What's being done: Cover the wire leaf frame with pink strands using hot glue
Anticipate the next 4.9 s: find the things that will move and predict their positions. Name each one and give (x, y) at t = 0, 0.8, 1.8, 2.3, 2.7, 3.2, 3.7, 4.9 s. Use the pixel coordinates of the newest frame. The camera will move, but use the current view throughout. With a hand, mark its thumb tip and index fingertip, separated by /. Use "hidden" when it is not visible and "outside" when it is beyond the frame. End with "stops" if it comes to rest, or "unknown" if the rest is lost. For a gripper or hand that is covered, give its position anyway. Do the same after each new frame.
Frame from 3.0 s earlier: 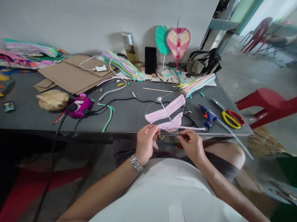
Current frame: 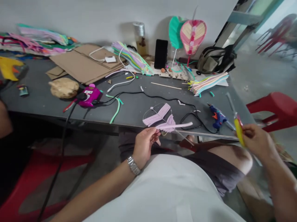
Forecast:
wire leaf frame with pink strands: (159, 118) (160, 117) (159, 118) (161, 118) (162, 118) (160, 116) (161, 115) (170, 118)
red and yellow handled scissors: (237, 125) (183, 145) (183, 141) (183, 146) (189, 142) (196, 138) (193, 132) (183, 127)
long pink pipe cleaner: (176, 126) (178, 118) (179, 115) (184, 130) (180, 123) (186, 111) stops
left hand: (158, 128)/(156, 130) (159, 130)/(159, 134) (157, 129)/(158, 133) (159, 132)/(159, 137) (160, 130)/(159, 136) (162, 128)/(161, 134) (162, 129)/(160, 135) (164, 133)/(163, 134)
right hand: (230, 133)/(233, 131) (185, 153)/(195, 151) (185, 149)/(196, 146) (188, 150)/(196, 152) (192, 145)/(199, 145) (190, 145)/(203, 150) (178, 143)/(181, 141) (170, 136)/(172, 132)

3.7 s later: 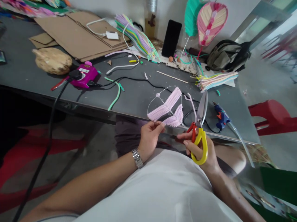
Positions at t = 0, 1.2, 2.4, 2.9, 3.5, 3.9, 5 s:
wire leaf frame with pink strands: (167, 108) (176, 113) (166, 109) (167, 110) (167, 111) stops
red and yellow handled scissors: (200, 130) (190, 124) (186, 140) (185, 139) (186, 143) (189, 143) (210, 137)
right hand: (183, 140)/(184, 138) (175, 131)/(177, 127) (187, 145)/(193, 142) (186, 146)/(194, 146) (189, 149)/(196, 149) (191, 148)/(199, 149) (204, 143)/(211, 148)

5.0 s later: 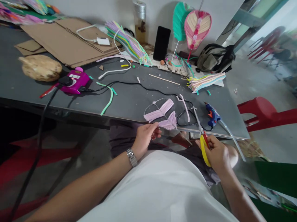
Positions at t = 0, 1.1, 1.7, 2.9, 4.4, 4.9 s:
wire leaf frame with pink strands: (161, 113) (156, 109) (155, 107) (196, 99) (178, 110) (179, 112)
red and yellow handled scissors: (203, 136) hidden (230, 115) stops
long pink pipe cleaner: (186, 107) (186, 107) (190, 96) hidden (191, 94) (191, 94)
left hand: (159, 123)/(159, 130) (154, 121)/(152, 125) (152, 120)/(150, 125) (80, 80)/(72, 89) (179, 124)/(175, 123) (180, 127)/(177, 126)

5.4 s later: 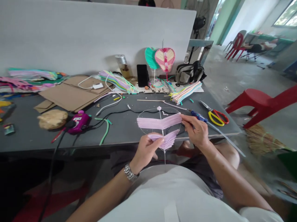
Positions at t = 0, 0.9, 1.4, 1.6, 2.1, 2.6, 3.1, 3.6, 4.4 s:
wire leaf frame with pink strands: (161, 126) (162, 119) (158, 121) (157, 121) (165, 117) (168, 116) (160, 119) (153, 124) (131, 112)
left hand: (165, 139)/(165, 141) (155, 129)/(158, 130) (162, 132)/(162, 132) (165, 135)/(164, 137) (158, 137)/(158, 137) (151, 134)/(150, 133) (157, 131)/(158, 128) (157, 129)/(155, 129) (139, 123)/(141, 123)
right hand: (184, 121)/(179, 117) (165, 148)/(165, 150) (163, 150)/(164, 153) (162, 151)/(163, 153) (165, 146)/(165, 149) (168, 144)/(165, 146) (164, 148)/(163, 150) (159, 153)/(160, 154) (166, 117)/(164, 118)

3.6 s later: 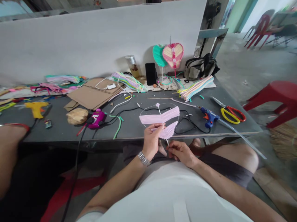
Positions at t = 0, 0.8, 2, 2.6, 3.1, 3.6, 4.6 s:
wire leaf frame with pink strands: (161, 121) (140, 110) (156, 127) stops
left hand: (165, 126)/(163, 126) (147, 120)/(149, 120) (164, 141)/(162, 141) (163, 139)/(163, 142) (163, 140)/(162, 142) (163, 140)/(163, 143) (162, 139)/(160, 145)
right hand: (167, 149)/(168, 151) (174, 115)/(172, 115) (168, 136)/(164, 140) (167, 138)/(164, 142) (170, 140)/(167, 143) (163, 138)/(167, 146) (164, 138)/(168, 145)

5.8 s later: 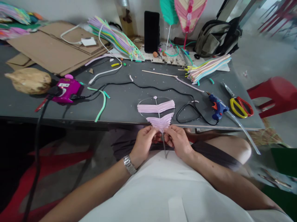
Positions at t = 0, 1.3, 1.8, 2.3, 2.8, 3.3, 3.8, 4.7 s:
wire leaf frame with pink strands: (158, 113) (152, 111) (152, 111) (155, 105) (158, 108) (157, 110) (174, 100) (163, 96)
short pink pipe cleaner piece: hidden hidden hidden hidden hidden hidden (190, 123) (178, 124)
left hand: (161, 129)/(158, 133) (157, 129)/(154, 129) (154, 128)/(149, 129) (153, 124)/(149, 124) (153, 122)/(152, 123) (154, 126)/(152, 126) (161, 126)/(158, 125) (160, 119)/(157, 123)
right hand: (164, 128)/(167, 136) (166, 125)/(161, 127) (163, 126)/(158, 128) (158, 121)/(152, 124) (162, 122)/(155, 126) (160, 123)/(154, 127) (194, 130)/(193, 129) (184, 129)/(181, 130)

